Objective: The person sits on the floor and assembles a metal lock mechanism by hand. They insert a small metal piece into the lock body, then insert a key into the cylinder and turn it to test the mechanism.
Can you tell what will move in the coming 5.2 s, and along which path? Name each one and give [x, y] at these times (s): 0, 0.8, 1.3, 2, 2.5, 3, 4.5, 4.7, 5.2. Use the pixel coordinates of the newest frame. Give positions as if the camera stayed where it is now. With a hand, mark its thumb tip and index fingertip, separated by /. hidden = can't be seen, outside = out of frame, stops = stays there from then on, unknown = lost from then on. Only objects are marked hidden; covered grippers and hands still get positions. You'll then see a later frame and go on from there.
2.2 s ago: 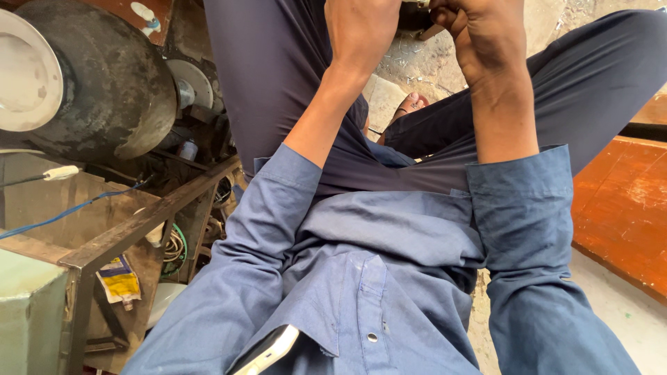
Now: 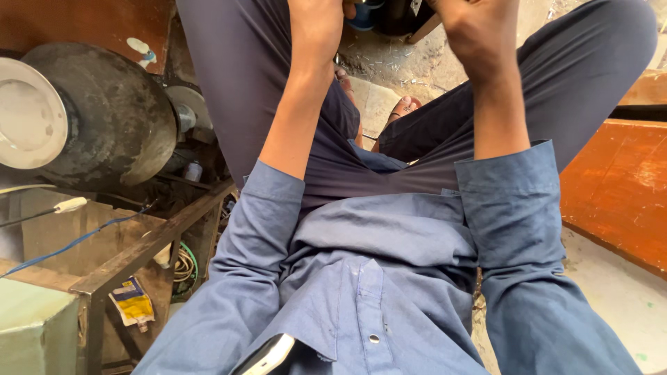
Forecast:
brass lock body frame: [352, 2] outside outside outside outside outside outside outside outside
left hand: outside outside outside/[344, 2] outside outside/[340, 19] outside outside outside outside
right hand: outside/[437, 10] outside outside outside unknown

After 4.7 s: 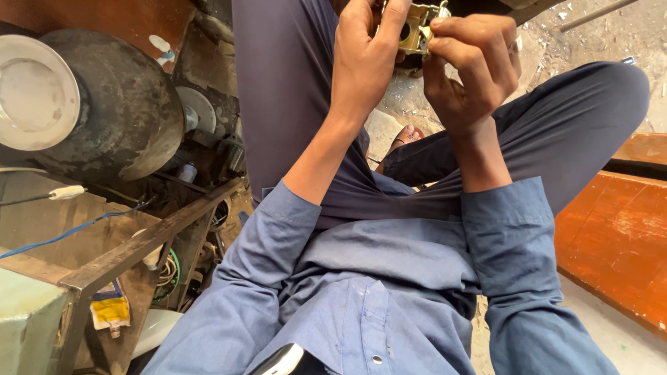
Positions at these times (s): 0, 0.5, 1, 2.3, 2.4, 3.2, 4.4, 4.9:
brass lock body frame: [411, 28] [399, 36] [401, 18] [389, 20] [389, 20] [391, 23] [403, 34] [399, 34]
small brass latch piece: [434, 26] [415, 29] [433, 15] [421, 13] [421, 14] [421, 27] [428, 37] [444, 41]
left hand: outside/[403, 12] [391, 12]/[400, 32] [412, 6]/[406, 8] outside/[393, 4] outside/[393, 3] [406, 4]/[401, 9] [410, 13]/[396, 29] [403, 9]/[396, 39]
right hand: [431, 34]/[438, 43] [426, 30]/[425, 31] [440, 26]/[446, 19] [425, 26]/[436, 8] [427, 24]/[439, 7] [438, 18]/[426, 9] [441, 27]/[443, 30] [455, 19]/[458, 22]

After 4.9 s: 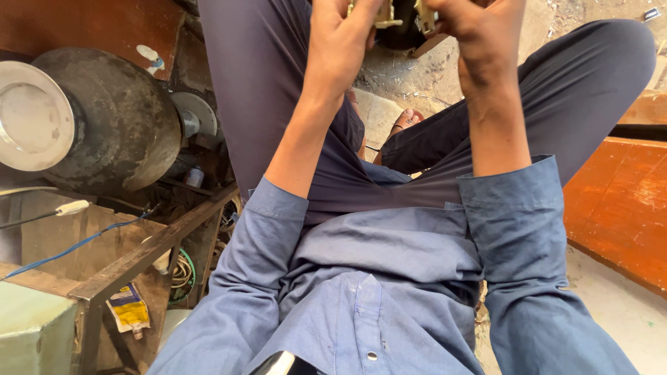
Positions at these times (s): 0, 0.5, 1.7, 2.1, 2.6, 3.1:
small brass latch piece: [425, 15] [403, 3] [402, 8] [404, 9] [404, 11] [398, 14]
right hand: outside [404, 9]/outside [402, 5]/[413, 8] [404, 9]/[417, 13] [404, 10]/[413, 13] [404, 16]/[406, 13]

